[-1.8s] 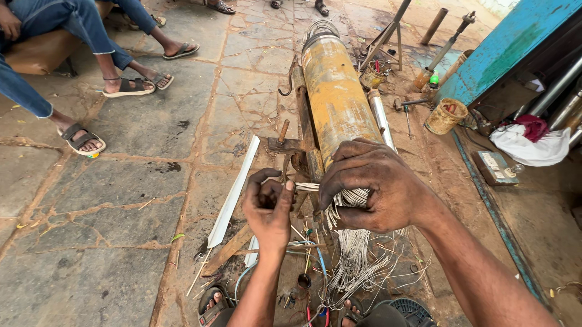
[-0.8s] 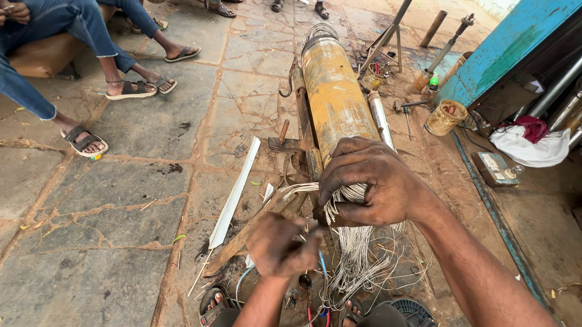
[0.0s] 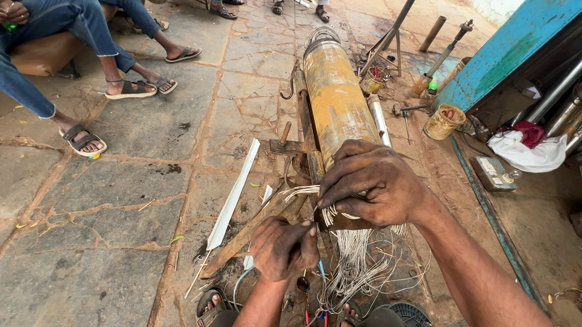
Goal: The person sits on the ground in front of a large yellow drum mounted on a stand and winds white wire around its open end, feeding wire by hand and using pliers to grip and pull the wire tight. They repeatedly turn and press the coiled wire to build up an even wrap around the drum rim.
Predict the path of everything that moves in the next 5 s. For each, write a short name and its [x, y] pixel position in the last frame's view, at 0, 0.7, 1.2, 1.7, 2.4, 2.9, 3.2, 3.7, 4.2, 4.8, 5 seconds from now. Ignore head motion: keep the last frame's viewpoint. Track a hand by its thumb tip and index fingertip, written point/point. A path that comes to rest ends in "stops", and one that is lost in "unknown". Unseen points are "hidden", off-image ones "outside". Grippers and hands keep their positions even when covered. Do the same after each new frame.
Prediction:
left hand: [311, 224]/[303, 223] [323, 224]/[315, 221] [316, 219]/[307, 224] [292, 201]/[286, 206] [302, 205]/[296, 203] [315, 217]/[310, 214] [317, 219]/[312, 218] [305, 219]/[298, 212] [322, 226]/[317, 224] [298, 215]/[291, 220] [327, 233]/[312, 226]

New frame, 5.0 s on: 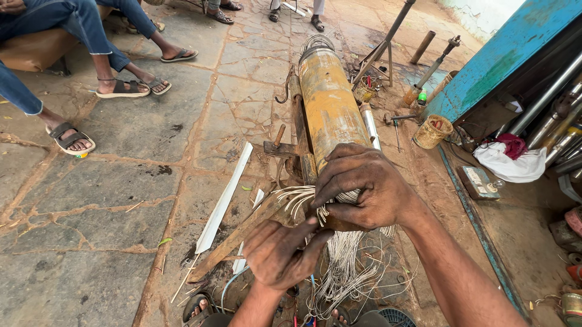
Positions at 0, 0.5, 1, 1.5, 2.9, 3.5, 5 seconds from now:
left hand: [321, 232]/[307, 225] [305, 221]/[298, 225] [319, 228]/[308, 223] [292, 212]/[289, 221] [320, 227]/[315, 222] [304, 215]/[296, 212] [319, 219]/[310, 214]

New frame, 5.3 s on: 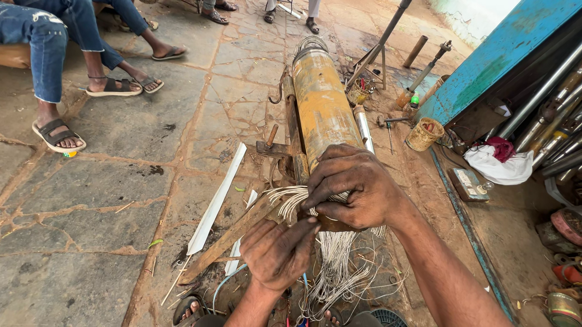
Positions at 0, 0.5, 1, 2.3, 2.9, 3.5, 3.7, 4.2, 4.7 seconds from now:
left hand: [313, 226]/[307, 222] [305, 222]/[297, 219] [307, 219]/[299, 213] [296, 217]/[289, 211] [301, 217]/[294, 214] [296, 214]/[292, 208] [299, 213]/[294, 207] [306, 218]/[303, 213] [297, 211]/[295, 204]

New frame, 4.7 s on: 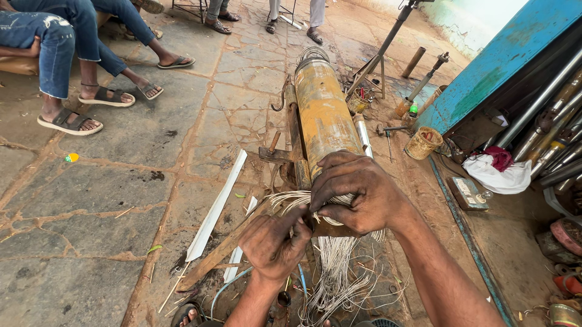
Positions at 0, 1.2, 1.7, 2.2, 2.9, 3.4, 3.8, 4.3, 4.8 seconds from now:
bundle of white wire ends: hidden hidden hidden hidden [398, 238] [405, 244] [394, 210] [389, 220] [385, 212]
left hand: [299, 215]/[297, 208] [300, 220]/[304, 211] [303, 220]/[299, 214] [306, 223]/[293, 211] [287, 187]/[288, 179] [361, 223]/[368, 165] [349, 205]/[351, 187] [328, 199]/[355, 171] [324, 217]/[369, 161]
right hand: [320, 218]/[316, 209] [320, 217]/[320, 209] [320, 219]/[320, 209] [316, 218]/[317, 208] [356, 167]/[333, 161] [358, 231]/[394, 201] [393, 204]/[391, 195] [376, 242]/[392, 221] [348, 251]/[363, 240]

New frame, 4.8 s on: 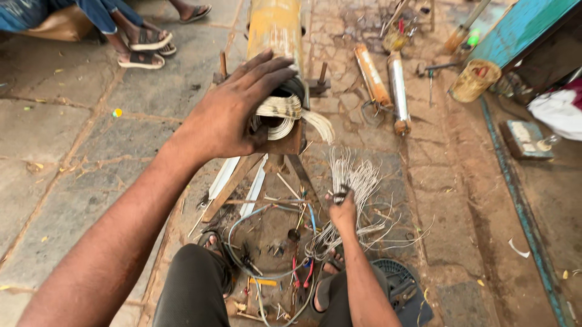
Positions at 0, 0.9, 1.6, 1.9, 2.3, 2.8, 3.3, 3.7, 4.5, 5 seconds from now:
bundle of white wire ends: [319, 125] [319, 125] [294, 130] [280, 137] [280, 137] [280, 137] [280, 137] [280, 137] [293, 130] [286, 126]
left hand: [260, 133]/[288, 65] [272, 185]/[271, 186] [281, 170]/[292, 167] [246, 160]/[249, 173] [243, 221]/[253, 233] [250, 185]/[251, 189] [265, 208]/[266, 212] [258, 151]/[260, 128] [296, 153]/[297, 128] [281, 148]/[287, 127]
right hand: [321, 179]/[341, 171] [341, 163]/[344, 155] [301, 149]/[309, 133] [281, 170]/[291, 146] outside outside [281, 255]/[281, 237] [290, 161]/[304, 134] [290, 161]/[304, 147] [300, 157]/[299, 143]

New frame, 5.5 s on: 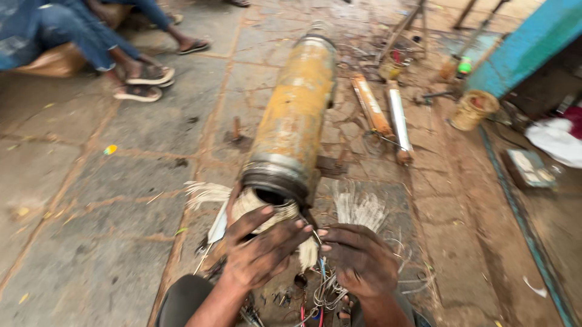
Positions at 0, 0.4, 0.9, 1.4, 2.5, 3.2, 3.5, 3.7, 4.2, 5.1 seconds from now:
bundle of white wire ends: [307, 248] [312, 256] [306, 253] [306, 253] [308, 251] [311, 237] [313, 237] [313, 235] [324, 218] [321, 230]
left hand: [301, 246]/[310, 231] [304, 254]/[310, 242] [301, 255]/[308, 248] [299, 251]/[307, 247] [300, 264]/[307, 247] [300, 257]/[308, 243] [298, 261]/[308, 243] [303, 255]/[309, 244] [300, 238]/[305, 233] [299, 253]/[306, 237]
right hand: [328, 248]/[330, 242] [330, 266]/[334, 263] [330, 274]/[336, 262] [348, 243]/[360, 247] [314, 277]/[317, 267] [318, 257]/[326, 254] [312, 270]/[317, 265] [314, 274]/[322, 264] [336, 228]/[345, 220] [312, 270]/[322, 260]

